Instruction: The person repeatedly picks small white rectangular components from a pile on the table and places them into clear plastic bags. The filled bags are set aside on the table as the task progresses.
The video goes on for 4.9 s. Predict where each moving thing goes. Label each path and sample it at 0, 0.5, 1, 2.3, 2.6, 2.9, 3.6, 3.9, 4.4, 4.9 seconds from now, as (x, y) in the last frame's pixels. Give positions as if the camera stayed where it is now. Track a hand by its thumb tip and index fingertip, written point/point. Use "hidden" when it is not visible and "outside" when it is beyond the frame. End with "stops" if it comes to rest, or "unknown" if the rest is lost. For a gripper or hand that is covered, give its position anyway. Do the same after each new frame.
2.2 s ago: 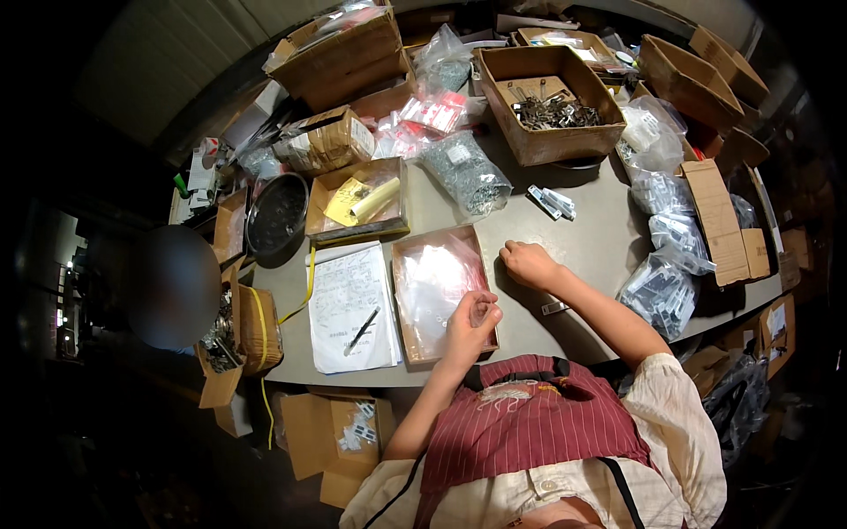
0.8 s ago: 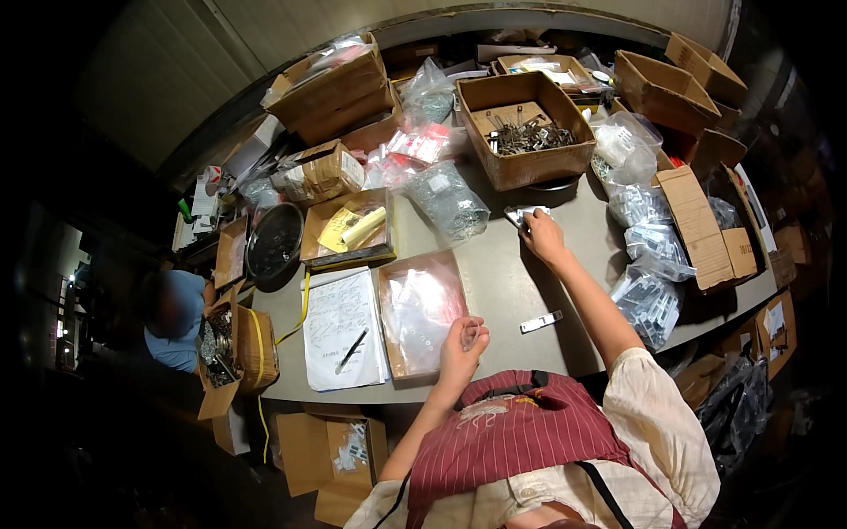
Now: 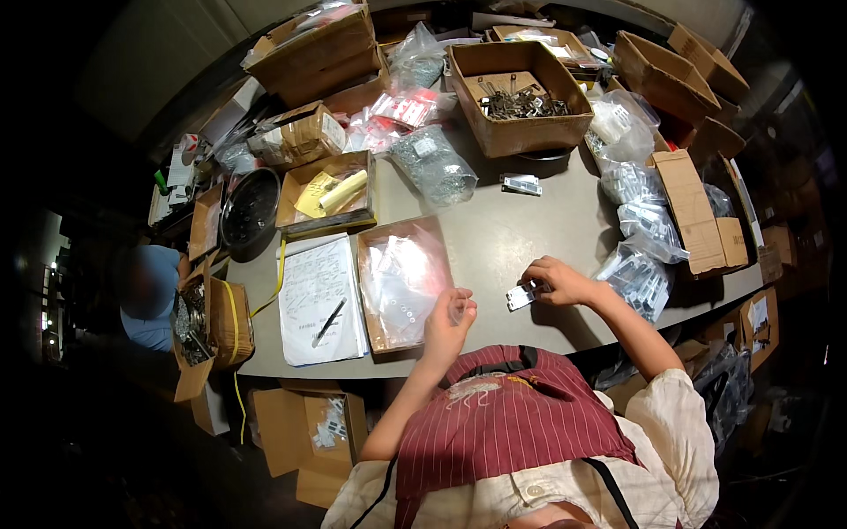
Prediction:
small clear zip bag: (458, 311) (466, 311) (488, 317) (461, 304) (452, 270) (450, 272) (381, 336) (345, 373) (318, 392) (304, 398)
white rectangular component: (521, 300) (520, 298) (497, 316) (458, 305) (453, 272) (455, 270) hidden hidden hidden (308, 399)
white rectangular component: (520, 292) (521, 288) (495, 311) (463, 306) (455, 269) (457, 266) hidden hidden hidden (298, 396)
left hand: (472, 312)/(468, 295) (476, 311)/(470, 297) (484, 323)/(481, 305) (487, 315)/(498, 295) (457, 271)/(455, 254) (421, 264)/(422, 256) (353, 326)/(353, 325) (336, 363)/(332, 360) (302, 388)/(301, 388) (279, 406)/(279, 406)
right hand: (540, 298)/(528, 283) (527, 310)/(524, 289) (504, 325)/(494, 303) (483, 287)/(475, 273) (482, 255)/(479, 243) (486, 250)/(483, 239) (414, 315)/(406, 313) (355, 363)/(340, 351) (334, 379)/(327, 372) (360, 335)/(356, 326)

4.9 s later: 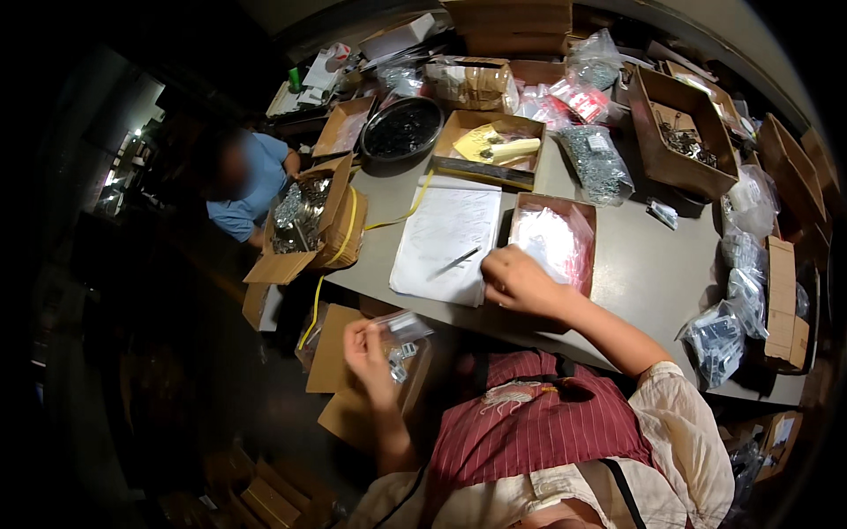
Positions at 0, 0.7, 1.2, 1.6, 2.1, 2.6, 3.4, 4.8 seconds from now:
small clear zip bag: hidden (561, 256) (577, 303) (597, 312) (612, 284) (582, 263) (582, 272) (602, 295)
left hand: (371, 324)/(371, 324) (423, 308)/(420, 302) (568, 291)/(570, 288) (595, 285)/(592, 288) (621, 290)/(606, 277) (589, 280)/(588, 251) (589, 283)/(589, 256) (608, 299)/(614, 279)
right hand: (492, 286)/(493, 276) (558, 244)/(556, 249) (595, 304)/(584, 301) (604, 314)/(594, 309) (642, 304)/(632, 278) (613, 228)/(606, 221) (629, 251)/(632, 249) (629, 244)/(633, 243)

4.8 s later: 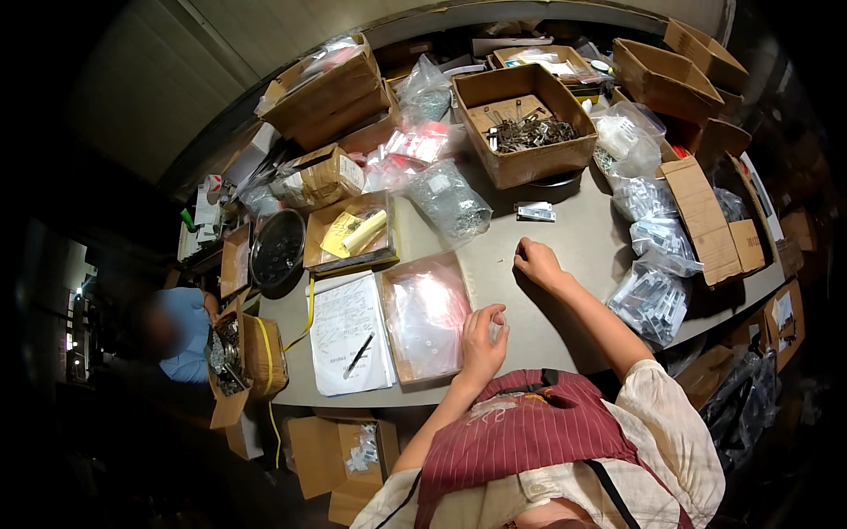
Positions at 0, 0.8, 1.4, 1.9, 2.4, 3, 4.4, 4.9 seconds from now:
small clear zip bag: (495, 328) (501, 314) (491, 318) (481, 330) (470, 328) (488, 312) (480, 331) (499, 337)
small stack of white rectangular components: (535, 212) (535, 212) (531, 211) (562, 244) (558, 284) (520, 296) (503, 319) (510, 327)
left hand: (505, 328)/(500, 309) (522, 325)/(522, 311) (515, 320)/(507, 300) (476, 313)/(486, 301) (462, 304)/(482, 292) (504, 304)/(501, 297) (497, 325)/(496, 322) (517, 354)/(517, 334)
right hand: (519, 256)/(522, 252) (510, 252)/(476, 286) (538, 218)/(537, 198) (559, 251)/(558, 254) (566, 287)/(556, 288) (532, 309)/(521, 293) (513, 330)/(508, 320) (527, 330)/(517, 314)

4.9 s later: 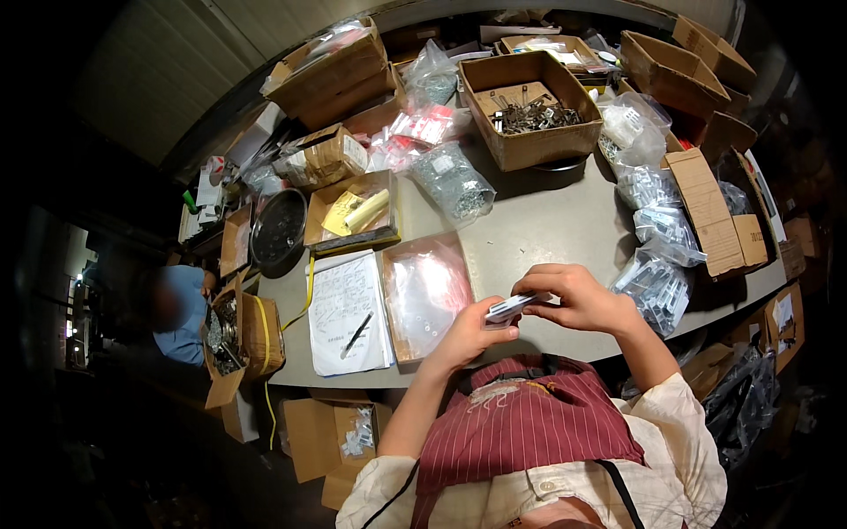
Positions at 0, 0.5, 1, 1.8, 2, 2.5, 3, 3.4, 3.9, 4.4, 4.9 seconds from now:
small clear zip bag: (500, 316) (494, 343) (501, 294) (420, 365) (382, 393) (346, 448) hidden hidden hidden hidden hidden
small stack of white rectangular components: (511, 307) (496, 347) (503, 296) (405, 376) (384, 392) (346, 448) hidden hidden hidden hidden hidden
left hand: (518, 336)/(518, 315) (516, 332)/(527, 314) (482, 295)/(486, 283) (409, 356)/(407, 356) (355, 393)/(354, 393) (315, 443)/(317, 442) (299, 417)/(302, 416) (313, 341)/(318, 339) (441, 309)/(444, 306) (539, 287)/(521, 252) (516, 272)/(494, 243)
right hand: (528, 309)/(519, 292) (507, 316)/(499, 305) (508, 286)/(510, 279) (437, 356)/(426, 346) (411, 381)/(402, 371) outside/(479, 528) (399, 495)/outside outside (759, 493)/(723, 488) unknown

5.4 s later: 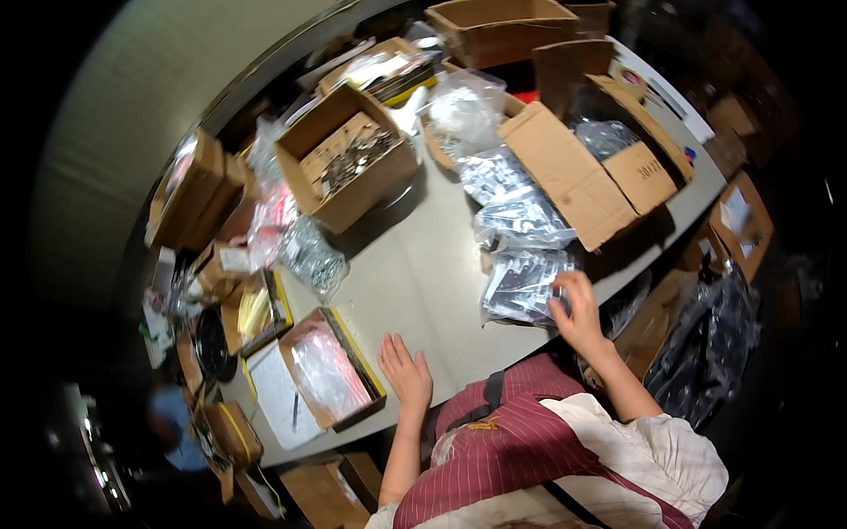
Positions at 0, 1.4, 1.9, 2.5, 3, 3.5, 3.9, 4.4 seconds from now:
large clear bag of flat white components: (527, 286) (463, 323) (460, 348) (466, 345) (500, 282) (534, 230) (525, 230) (527, 241)
large clear bag of white components: (523, 222) (510, 238) (513, 232) (392, 258) (410, 260) (410, 260) (410, 260) (421, 300)
left hand: (419, 355)/(394, 338) (420, 333)/(427, 338) (427, 384)/(440, 380) (440, 369)/(449, 377) (519, 297)/(510, 316) (519, 289)/(516, 266) (453, 362)/(425, 352) (448, 366)/(443, 369)
right hand: (550, 300)/(557, 286) (515, 272)/(516, 287) (495, 280)/(501, 294) (412, 253)/(430, 258) (504, 223)/(506, 237) (495, 251)/(487, 234) (498, 264)/(492, 253) (474, 287)/(484, 301)

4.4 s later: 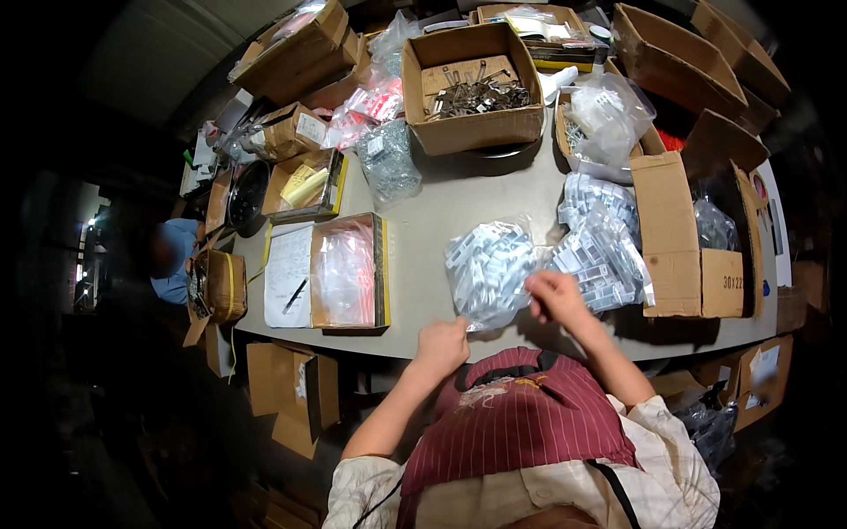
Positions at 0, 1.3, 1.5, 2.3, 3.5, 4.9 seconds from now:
large clear bag of white components: (491, 274) (457, 370) (463, 376) (435, 345) (473, 287) (467, 244)
left hand: (462, 332)/(456, 332) (491, 324)/(467, 311) (497, 322)/(481, 323) (487, 315)/(484, 319) (435, 293)/(440, 290) (457, 229)/(469, 225)
right hand: (530, 279)/(530, 297) (498, 303)/(494, 313) (501, 310)/(497, 322) (488, 313)/(476, 314) (535, 316)/(548, 280) (526, 272)/(533, 285)

